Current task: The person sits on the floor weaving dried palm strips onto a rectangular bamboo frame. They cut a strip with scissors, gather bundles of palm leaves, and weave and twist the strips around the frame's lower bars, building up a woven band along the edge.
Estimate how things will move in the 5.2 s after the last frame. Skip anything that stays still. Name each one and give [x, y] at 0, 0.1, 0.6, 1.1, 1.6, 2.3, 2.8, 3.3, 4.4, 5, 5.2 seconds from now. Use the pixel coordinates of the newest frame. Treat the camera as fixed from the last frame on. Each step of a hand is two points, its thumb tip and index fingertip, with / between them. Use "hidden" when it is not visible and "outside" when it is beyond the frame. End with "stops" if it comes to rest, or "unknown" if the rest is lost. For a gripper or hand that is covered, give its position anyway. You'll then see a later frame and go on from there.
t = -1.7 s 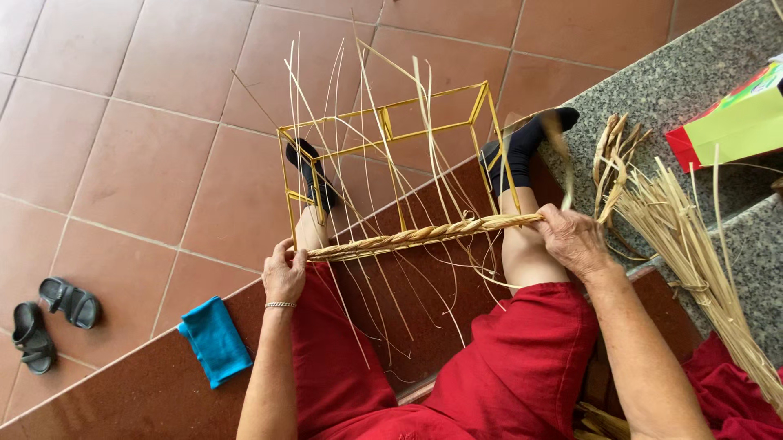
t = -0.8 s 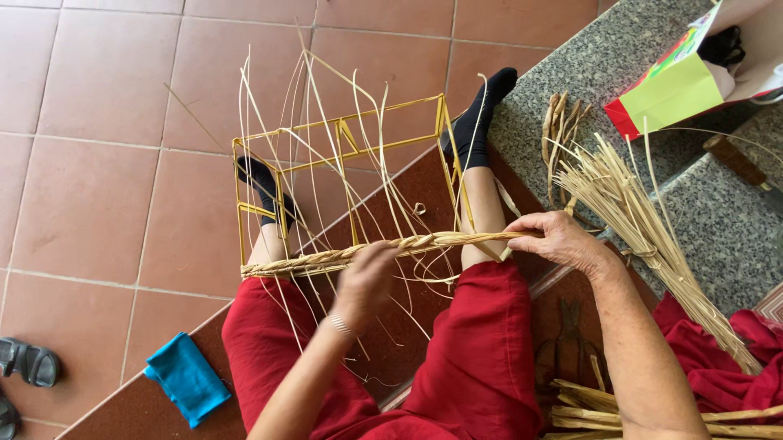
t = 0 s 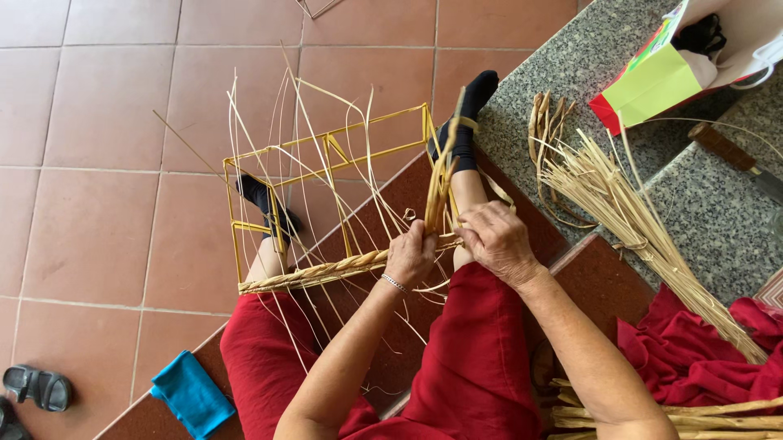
dried palm weaving strips: [438, 189] [433, 191] [427, 192] [484, 250] [498, 250] [493, 232] [488, 230] [478, 244] [494, 230] [512, 227] [512, 224]
left hand: [434, 234]/[426, 235] [433, 232]/[426, 232] [429, 229]/[415, 217] [449, 239]/[446, 233] [444, 230]/[435, 229] [449, 231]/[453, 217] [458, 231]/[454, 227] [457, 223]/[454, 223] [382, 267]/[377, 247] [412, 254]/[416, 241] [415, 258]/[422, 244]
right hand: [457, 224]/[464, 220] [462, 251]/[466, 249] [448, 221]/[441, 212] [448, 239]/[461, 215] [462, 238]/[477, 240] [488, 271]/[499, 262] [508, 190]/[518, 189] [464, 209]/[461, 199] [517, 196]/[503, 203] [570, 210]/[549, 212] [572, 198]/[554, 202]

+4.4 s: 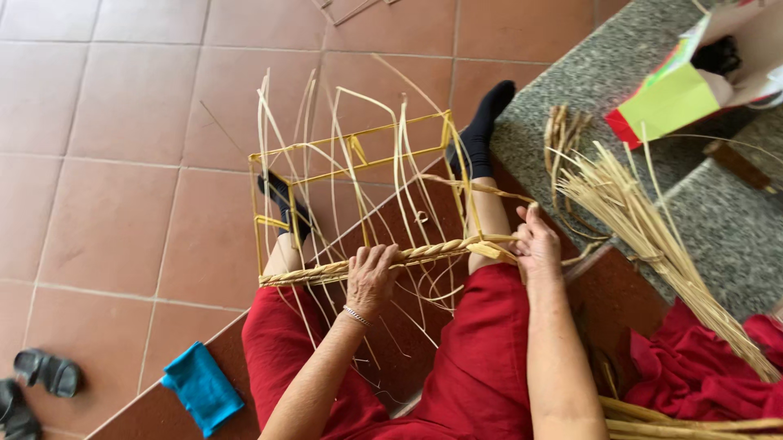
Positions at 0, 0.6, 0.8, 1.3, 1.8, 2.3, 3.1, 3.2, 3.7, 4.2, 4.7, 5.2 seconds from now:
dried palm weaving strips: [508, 238] [525, 236] [526, 233] [540, 229] [507, 197] [429, 225] [417, 247] [419, 250] [415, 242] [456, 205] [451, 213] [433, 223]
left hand: [397, 269]/[394, 249] [427, 258]/[432, 244] [429, 262]/[437, 248] [447, 259]/[456, 244] [479, 238]/[467, 206] [412, 210]/[428, 216] [412, 239]/[426, 243] [416, 245]/[431, 249] [467, 255]/[468, 248] [463, 226]/[451, 227] [458, 233]/[452, 203] [429, 247]/[438, 256]
right hand: [532, 206]/[518, 212] [585, 222]/[564, 223] [587, 210]/[568, 213] [595, 204]/[578, 208] [481, 205]/[475, 201] [480, 250]/[479, 245] [487, 224]/[486, 225] [481, 221]/[485, 218] [476, 208]/[470, 220] [471, 216]/[476, 203] [471, 217]/[474, 209] [470, 220]/[478, 217]

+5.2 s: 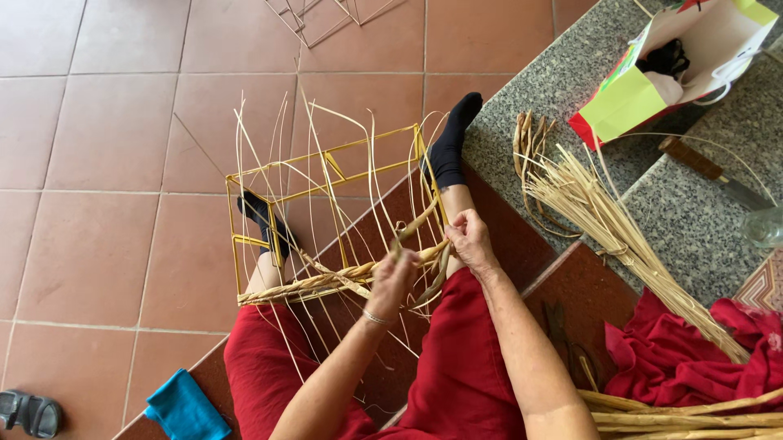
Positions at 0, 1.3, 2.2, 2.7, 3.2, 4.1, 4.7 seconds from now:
dried palm weaving strips: [410, 232] [354, 250] [393, 211] [394, 205] [377, 225] [373, 288] [360, 278]
left hand: [407, 255]/[416, 264] [377, 270]/[385, 259] [423, 226]/[423, 235] [426, 222]/[425, 225] [412, 257]/[415, 229] [358, 298]/[352, 298] [368, 286]/[367, 277]
right hand: [447, 227]/[454, 223] [442, 235]/[439, 231] [444, 243]/[441, 235] [445, 242]/[442, 235] [440, 239]/[432, 240] [435, 230]/[440, 223] [432, 234]/[426, 230]

